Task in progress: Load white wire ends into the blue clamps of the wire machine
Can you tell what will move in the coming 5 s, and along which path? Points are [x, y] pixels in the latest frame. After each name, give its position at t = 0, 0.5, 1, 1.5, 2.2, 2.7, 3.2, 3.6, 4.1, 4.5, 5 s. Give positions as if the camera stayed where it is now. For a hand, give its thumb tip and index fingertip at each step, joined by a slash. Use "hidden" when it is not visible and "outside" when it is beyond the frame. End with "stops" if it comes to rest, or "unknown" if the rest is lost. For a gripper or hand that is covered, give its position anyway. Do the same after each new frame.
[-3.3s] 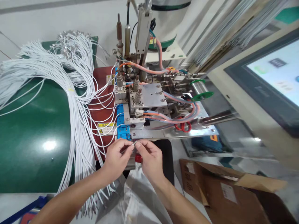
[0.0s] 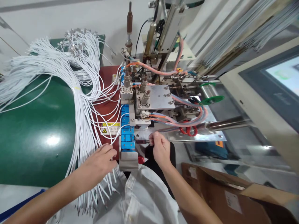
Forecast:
white wire: [114, 163] [135, 149] [135, 146] [133, 147] [133, 146] [132, 143] [132, 144] [132, 143] [130, 138] [129, 138] [127, 133]
left hand: [115, 169]/[115, 170] [135, 150]/[138, 144] [136, 146]/[138, 148] [134, 149]/[138, 153] [133, 148]/[137, 151] [132, 146]/[131, 148] [133, 146]/[134, 147] [129, 145]/[132, 137] [124, 138]/[128, 141] [123, 138]/[127, 140] [121, 144]/[126, 139]
right hand: [156, 132]/[150, 141] [147, 147]/[144, 148] [142, 146]/[140, 148] [141, 147]/[140, 151] [141, 146]/[139, 149] [137, 148]/[136, 154] [137, 143]/[137, 147] [140, 140]/[138, 144] [138, 138]/[137, 142] [139, 134]/[138, 141] [147, 131]/[143, 138]

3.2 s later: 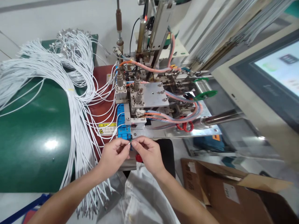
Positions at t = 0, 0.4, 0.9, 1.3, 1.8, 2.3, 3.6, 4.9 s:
white wire: [128, 144] [129, 142] [127, 138] [126, 138] [124, 133] [121, 125] stops
white wire: hidden hidden hidden hidden hidden [119, 171] [133, 145] [129, 146]
left hand: [130, 146]/[131, 146] [125, 145]/[128, 136] [120, 138]/[125, 140] [120, 138]/[124, 140] [117, 144]/[123, 139] [117, 168]/[113, 171] [129, 148]/[133, 144] [126, 148]/[130, 148]
right hand: [133, 142]/[133, 146] [136, 139]/[134, 143] [135, 137]/[134, 141] [135, 133]/[135, 140] [143, 129]/[140, 137] [150, 134]/[146, 143] [141, 145]/[136, 145] [133, 145]/[133, 152]

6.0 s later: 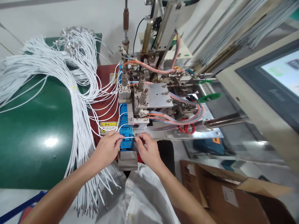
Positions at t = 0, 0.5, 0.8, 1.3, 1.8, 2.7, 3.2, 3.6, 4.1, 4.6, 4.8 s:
white wire: [127, 138] [127, 138] [127, 138] [127, 138] [127, 138] [124, 125] stops
white wire: hidden hidden hidden hidden hidden [129, 163] [138, 145] [135, 147] stops
left hand: [120, 139]/[125, 139] [120, 139]/[124, 140] [120, 139]/[124, 140] [120, 139]/[125, 139] [118, 140]/[124, 140] [121, 162]/[120, 163] [135, 148]/[140, 140] [134, 148]/[137, 149] [134, 145]/[135, 149] stops
right hand: [138, 138]/[136, 141] [138, 137]/[136, 140] [137, 136]/[135, 139] [135, 134]/[136, 139] [137, 133]/[138, 142] [151, 137]/[144, 145] [147, 144]/[141, 143] [140, 146]/[140, 146] stops

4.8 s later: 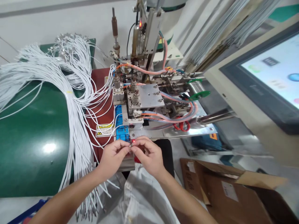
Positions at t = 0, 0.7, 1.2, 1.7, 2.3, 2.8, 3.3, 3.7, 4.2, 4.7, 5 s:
white wire: [129, 146] [128, 144] [128, 144] [124, 139] [125, 139] [125, 138] [124, 139] [124, 139] [124, 139] [124, 137] [121, 136]
left hand: [130, 147]/[130, 148] [128, 147]/[129, 141] [128, 146]/[130, 140] [118, 140]/[123, 140] [119, 139]/[124, 140] [117, 139]/[121, 141] [118, 140]/[121, 141] [118, 140]/[121, 141] [117, 139]/[122, 141] [115, 138]/[120, 138] [114, 136]/[117, 137]
right hand: [133, 146]/[133, 147] [133, 143]/[132, 146] [132, 143]/[131, 147] [133, 138]/[133, 141] [133, 138]/[133, 142] [133, 138]/[132, 142] [133, 136]/[131, 138] [132, 136]/[133, 139] [132, 135]/[132, 138] [135, 132]/[134, 140] [149, 138]/[147, 146]

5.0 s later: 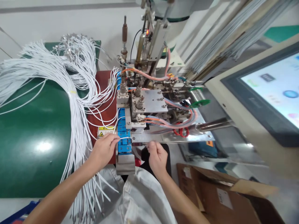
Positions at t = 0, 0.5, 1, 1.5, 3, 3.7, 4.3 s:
white wire: [124, 138] [127, 142] [130, 145] [129, 144] [126, 140] [126, 141] [129, 144]
left hand: [117, 138]/[120, 140] [121, 142]/[124, 143] [125, 146]/[129, 146] [125, 144]/[128, 144] [118, 141]/[122, 142] [117, 141]/[122, 142] [127, 146]/[130, 146]
right hand: [152, 142]/[149, 151] [136, 140]/[136, 144] [135, 145]/[134, 145] [133, 145]/[132, 148] [135, 140]/[134, 144] [133, 140]/[135, 145] [133, 144]/[133, 149]

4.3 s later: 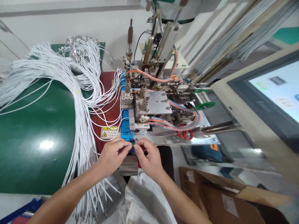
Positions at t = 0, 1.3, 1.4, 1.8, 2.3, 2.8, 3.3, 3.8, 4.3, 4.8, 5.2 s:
white wire: [131, 145] [130, 142] [129, 142] [129, 142] [129, 143] [129, 142] [125, 129] stops
white wire: hidden hidden hidden hidden hidden hidden [112, 179] [139, 155] [137, 149] [135, 148] [133, 144]
left hand: [130, 146]/[133, 147] [122, 142]/[127, 143] [122, 141]/[126, 142] [122, 142]/[125, 144] [121, 141]/[125, 144] [121, 143]/[125, 143] [110, 174]/[108, 181] [137, 155]/[142, 148] [137, 151]/[138, 152] [133, 150]/[133, 151] [131, 146]/[132, 147]
right hand: [135, 145]/[136, 150] [138, 142]/[137, 146] [138, 142]/[136, 146] [137, 141]/[137, 146] [136, 137]/[137, 145] [140, 136]/[139, 143] [156, 141]/[151, 149] [149, 151]/[145, 152] [143, 150]/[141, 152] [140, 148]/[137, 151] [138, 145]/[136, 148]

